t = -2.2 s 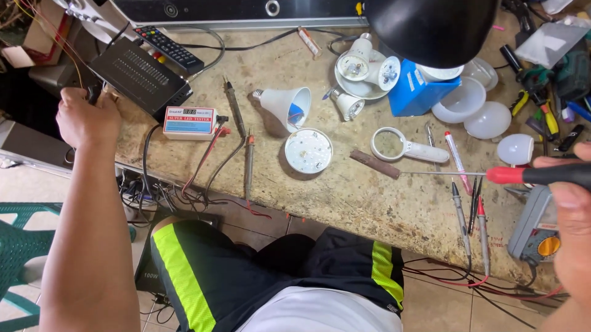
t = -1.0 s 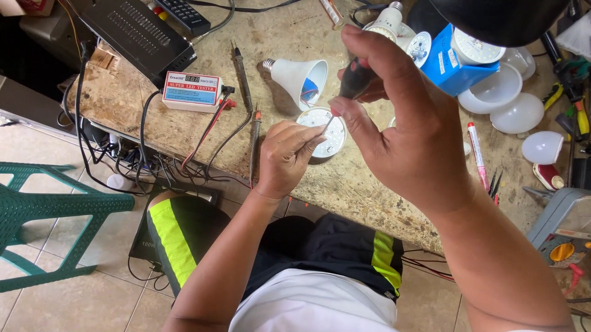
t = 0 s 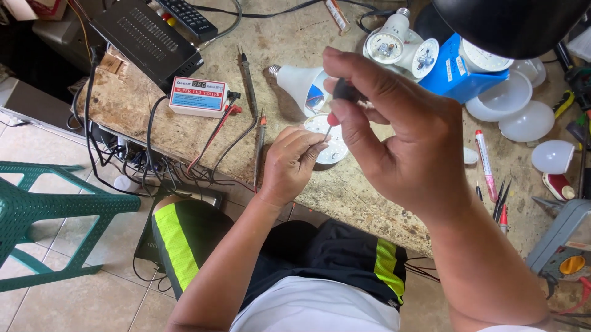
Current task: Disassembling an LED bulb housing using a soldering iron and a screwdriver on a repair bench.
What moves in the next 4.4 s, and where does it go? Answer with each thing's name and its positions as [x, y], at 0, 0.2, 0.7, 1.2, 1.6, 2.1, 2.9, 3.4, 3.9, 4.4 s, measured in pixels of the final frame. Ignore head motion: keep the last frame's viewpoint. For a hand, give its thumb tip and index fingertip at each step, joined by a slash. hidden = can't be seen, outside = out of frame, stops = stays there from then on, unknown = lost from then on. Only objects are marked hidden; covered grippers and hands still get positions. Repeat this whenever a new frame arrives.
red and black screwdriver: [338, 107] [344, 106] [331, 94] [334, 108] [335, 109] [328, 111] [372, 98] [391, 105] [397, 86] [380, 89]
left hand: [326, 145]/[327, 140] [327, 142]/[330, 124] [330, 130]/[331, 119] [332, 133]/[333, 129] [324, 140]/[325, 136] [323, 134]/[326, 129] [320, 146]/[323, 142] [345, 132]/[349, 125] [346, 118]/[355, 116] [344, 129]/[348, 127]
right hand: [341, 102]/[335, 61] [318, 110]/[344, 60] [317, 128]/[333, 114] [326, 124]/[328, 123] [334, 122]/[324, 123] [318, 134]/[332, 119] [352, 118]/[347, 111] [370, 114]/[370, 106] [376, 105]/[374, 93] [359, 110]/[356, 100]

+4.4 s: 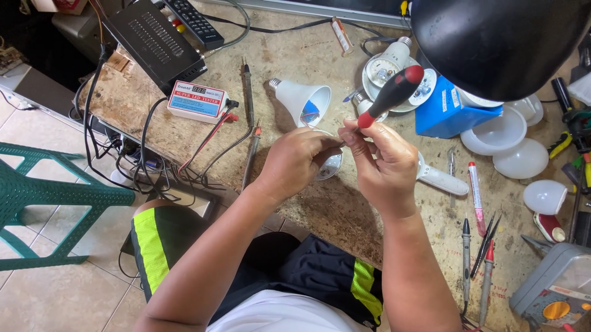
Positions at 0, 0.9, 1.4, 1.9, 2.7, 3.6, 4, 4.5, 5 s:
red and black screwdriver: [371, 114] [394, 116] [379, 119] [360, 124] [355, 95] [363, 118] [332, 114] [335, 112] [326, 110]
round white LED board: [323, 159] [330, 160] [326, 169] [323, 163] [312, 160] [309, 150] [307, 154] [314, 162] [313, 163]
left hand: [336, 149]/[340, 147] [333, 144]/[347, 147] [337, 152]/[339, 152] [342, 180]/[329, 128] [334, 180]/[327, 128] [329, 148]/[334, 141] [320, 149]/[325, 146] [318, 146]/[320, 147] [320, 147]/[317, 148]
right hand: [350, 132]/[348, 122] [367, 105]/[388, 92] [360, 125]/[373, 103] [339, 130]/[365, 117] [348, 105]/[339, 82] [334, 114]/[338, 117] [330, 124]/[333, 112] [330, 121]/[333, 106] [320, 122]/[318, 108]

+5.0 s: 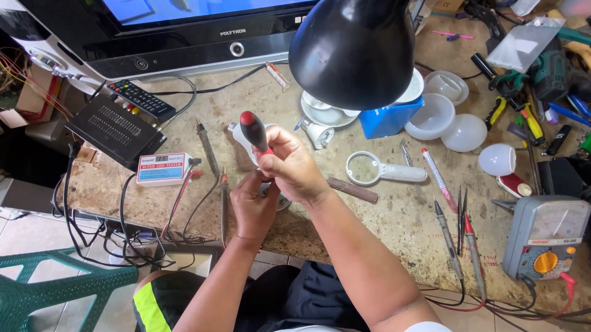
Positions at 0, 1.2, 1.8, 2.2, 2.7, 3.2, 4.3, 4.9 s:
red and black screwdriver: [260, 146] [285, 141] [286, 139] [289, 151] [331, 127] [296, 140] [283, 150] [284, 154]
round white LED board: [275, 193] [267, 187] [269, 190] [276, 188] [283, 184] [270, 185] [271, 177] [273, 184]
left hand: [277, 176]/[274, 178] [287, 174]/[283, 173] [273, 175]/[279, 170] [280, 189]/[280, 176] [293, 164]/[295, 145] [291, 176]/[297, 170] [304, 175]/[304, 167] [298, 179]/[299, 169]
right hand: [257, 158]/[255, 146] [260, 171]/[276, 159] [273, 161]/[275, 164] [275, 171]/[268, 159] [311, 148]/[300, 132] [284, 164]/[274, 151] [289, 101]/[289, 122] [277, 125]/[292, 98]

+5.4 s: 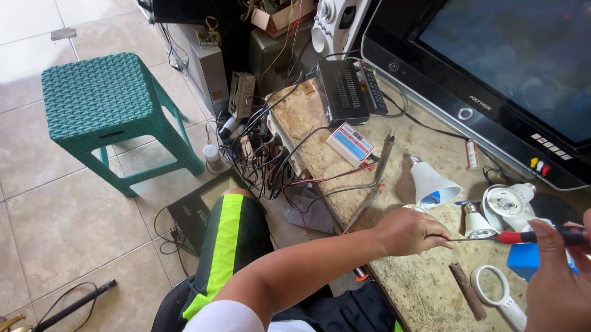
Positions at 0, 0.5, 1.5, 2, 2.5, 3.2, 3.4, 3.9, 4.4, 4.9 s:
red and black screwdriver: [513, 238] [506, 235] [489, 230] [486, 225] [517, 247] [532, 244] [513, 241] [497, 225] [484, 220] [520, 227]
round white LED board: [420, 221] [415, 220] [426, 238] [423, 233] [422, 234] [440, 238] [428, 231] [424, 230] [423, 230] [418, 228]
left hand: [449, 247]/[449, 239] [449, 245]/[455, 235] [454, 250]/[452, 241] [442, 238]/[450, 239] [447, 243]/[457, 242] [455, 248]/[464, 246] [428, 250]/[439, 245] [410, 240]/[415, 235] [410, 236]/[412, 232] [425, 251]/[412, 203]
right hand: [538, 220]/[583, 212] [536, 220]/[546, 208] [466, 230]/[474, 235] [477, 234]/[469, 229] [496, 248]/[501, 242] [503, 248]/[510, 239] [492, 247]/[535, 234] [462, 229]/[554, 219] [453, 226]/[530, 213] [553, 224]/[524, 219]

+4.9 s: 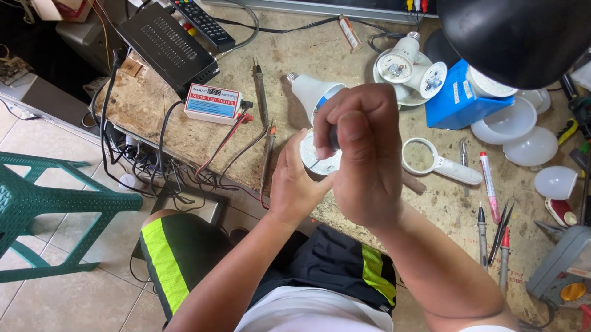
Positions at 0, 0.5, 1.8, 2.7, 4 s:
red and black screwdriver: [333, 138] [342, 123] [340, 112] [327, 115] [313, 115]
left hand: [340, 169]/[303, 132] [340, 170]/[307, 142] [340, 171]/[306, 137] [337, 171]/[311, 136] [322, 161]/[313, 156]
right hand: [352, 120]/[342, 119] [354, 96]/[343, 114] [318, 123]/[330, 83] [315, 124]/[325, 72] [313, 142]/[306, 113]

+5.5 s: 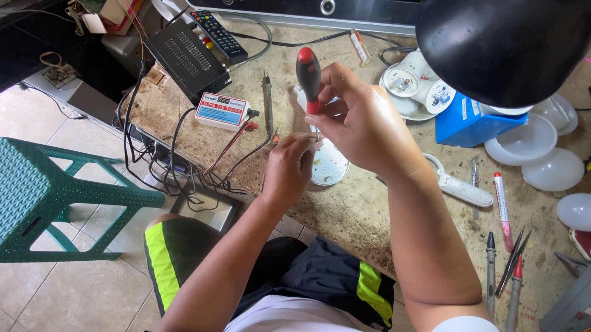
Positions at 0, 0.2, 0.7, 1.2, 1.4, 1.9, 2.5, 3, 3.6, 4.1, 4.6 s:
red and black screwdriver: [312, 101] [321, 103] [333, 99] [318, 102] [332, 107] [333, 98] [324, 80] [326, 100] [358, 102] [403, 131] [323, 151]
left hand: [310, 146]/[318, 137] [313, 147]/[318, 140] [342, 179]/[301, 129] [334, 163]/[309, 127] [315, 143]/[324, 135] [332, 127]/[338, 121] [337, 128]/[332, 123] [330, 134]/[331, 129] [328, 151]/[332, 142] [359, 152]/[366, 146] [308, 172]/[321, 170]
right hand: [312, 119]/[319, 98] [302, 115]/[314, 72] [344, 67]/[336, 71] [330, 71]/[316, 92] [337, 73]/[325, 113] [364, 50]/[323, 56] [323, 74]/[332, 59] [333, 90]/[322, 69] [330, 118]/[338, 111] [374, 142]/[383, 127] [310, 166]/[316, 160]

